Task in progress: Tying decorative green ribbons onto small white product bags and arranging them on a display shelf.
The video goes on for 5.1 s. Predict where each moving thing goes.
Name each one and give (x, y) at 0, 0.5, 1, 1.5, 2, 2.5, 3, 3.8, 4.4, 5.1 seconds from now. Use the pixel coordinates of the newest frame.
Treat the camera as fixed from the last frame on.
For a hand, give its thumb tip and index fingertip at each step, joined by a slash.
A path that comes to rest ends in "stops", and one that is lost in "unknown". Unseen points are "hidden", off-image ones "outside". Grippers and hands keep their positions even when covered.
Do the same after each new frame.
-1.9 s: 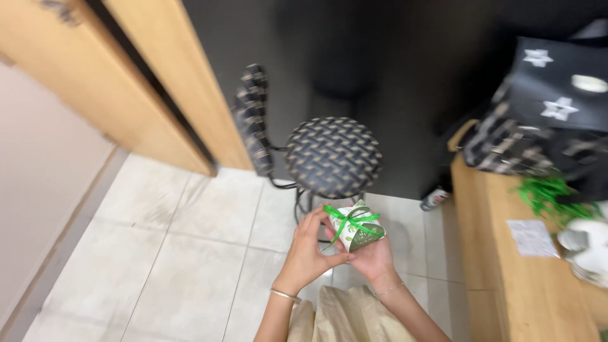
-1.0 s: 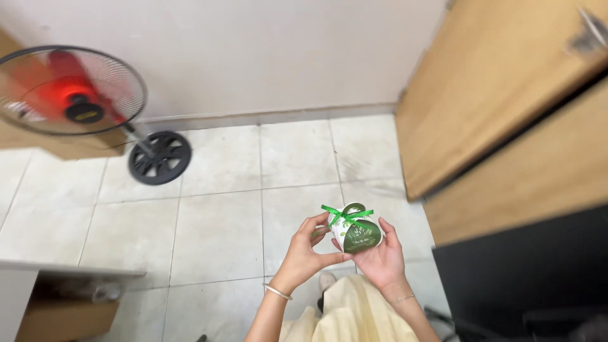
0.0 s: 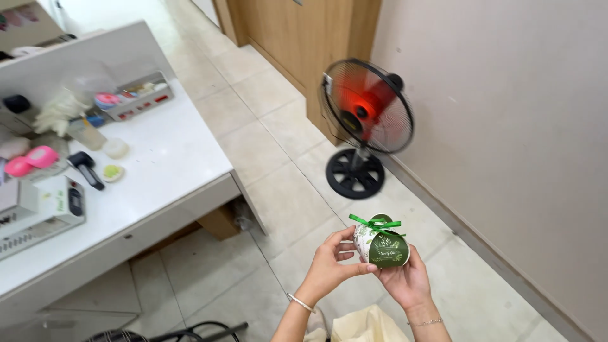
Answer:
green and white gift box with green ribbon: (382, 243) (315, 141) (286, 76) (243, 26) outside outside outside outside outside outside
left hand: (373, 271)/(355, 229) (308, 146)/(292, 132) (282, 74)/(267, 72) (234, 22)/(224, 21) outside outside outside outside outside outside
right hand: (405, 243)/(384, 237) (333, 133)/(319, 133) (299, 64)/(287, 69) (254, 12)/(243, 16) outside outside outside outside outside outside

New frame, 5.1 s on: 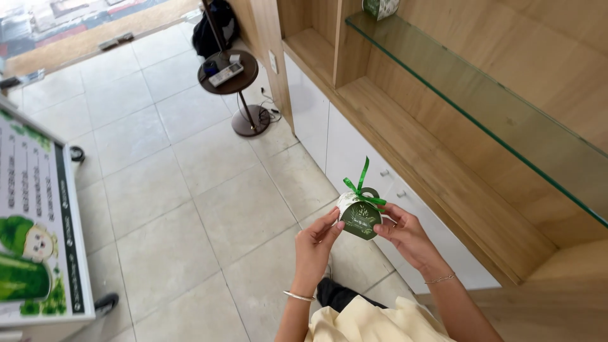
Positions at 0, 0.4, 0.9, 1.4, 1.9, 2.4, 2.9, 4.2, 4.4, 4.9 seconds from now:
green and white gift box with green ribbon: (360, 215) (367, 96) (398, 22) (406, 20) (405, 16) (406, 12) (406, 12) hidden hidden hidden
left hand: (340, 222)/(337, 209) (329, 109)/(333, 103) (342, 40)/(349, 27) (370, 42)/(383, 19) (378, 45)/(386, 19) (359, 57)/(376, 26) (396, 163)/(426, 149) outside outside unknown
right hand: (376, 226)/(373, 205) (373, 108)/(386, 83) (392, 28)/(414, 10) (398, 25)/(421, 8) (389, 20)/(419, 2) (367, 81)/(389, 69) (384, 211)/(405, 217) outside outside unknown

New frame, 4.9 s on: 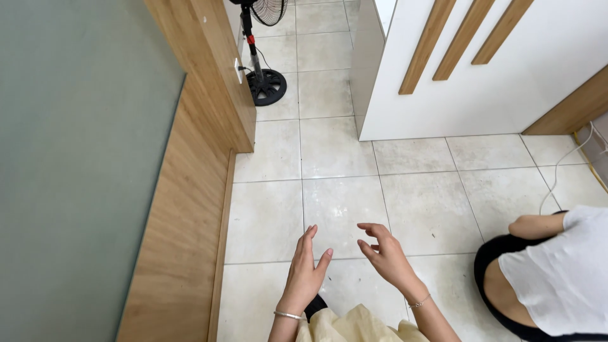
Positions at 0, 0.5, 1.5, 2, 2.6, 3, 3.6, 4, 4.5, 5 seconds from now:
left hand: (330, 249)/(314, 225) (317, 118)/(308, 106) outside outside outside outside outside outside outside outside
right hand: (358, 241)/(359, 226) (338, 117)/(339, 111) outside outside outside outside outside outside outside outside

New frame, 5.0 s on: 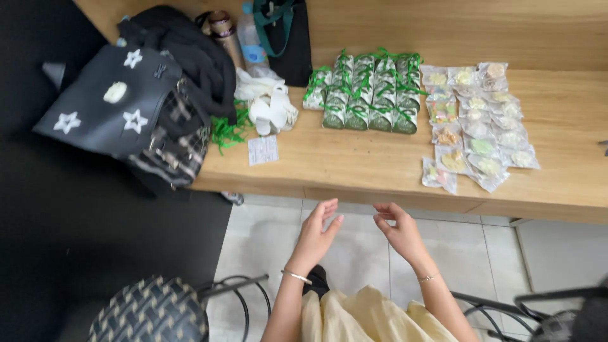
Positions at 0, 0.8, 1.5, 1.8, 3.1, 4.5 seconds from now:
green and white gift box with green ribbon: (314, 98) (314, 98) (315, 95) (319, 66) (286, 118) outside
left hand: (342, 217)/(336, 201) (313, 90)/(306, 88) (313, 90)/(308, 89) (308, 53)/(305, 55) (299, 117)/(265, 109) outside
right hand: (377, 218)/(376, 206) (335, 150)/(338, 145) (343, 138)/(343, 132) (342, 120)/(343, 118) (297, 106)/(274, 126) outside

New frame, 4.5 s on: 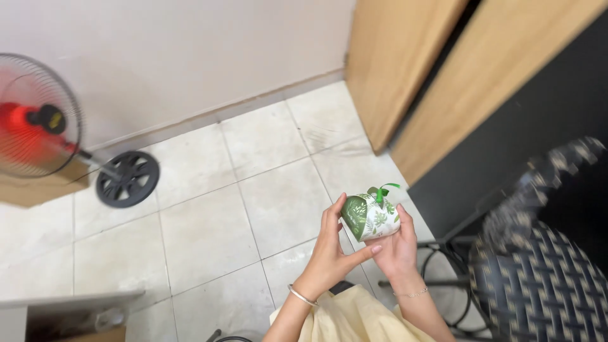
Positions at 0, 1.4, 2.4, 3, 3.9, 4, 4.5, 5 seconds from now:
green and white gift box with green ribbon: (371, 216) (33, 181) outside outside outside outside outside outside
left hand: (378, 250)/(342, 191) (20, 182)/outside outside outside outside outside outside outside
right hand: (401, 206)/(375, 197) (40, 173)/(40, 171) outside outside outside outside outside outside

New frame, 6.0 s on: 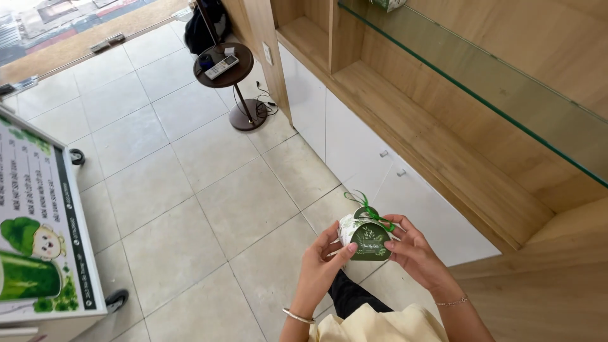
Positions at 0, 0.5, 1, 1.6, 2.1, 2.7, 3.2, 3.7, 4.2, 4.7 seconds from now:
green and white gift box with green ribbon: (366, 237) (400, 85) (419, 23) (419, 14) (415, 2) (413, 2) hidden hidden hidden hidden
left hand: (353, 245)/(339, 222) (338, 100)/(340, 96) (354, 17)/(359, 9) (378, 39)/(395, 16) (377, 40)/(394, 17) (371, 90)/(387, 83) (410, 218)/(417, 224) outside outside outside
right hand: (388, 243)/(383, 219) (413, 98)/(423, 71) (419, 31)/(438, 9) (413, 19)/(430, 4) (400, 9)/outside (380, 101)/(390, 97) (396, 250)/(404, 252) outside outside outside

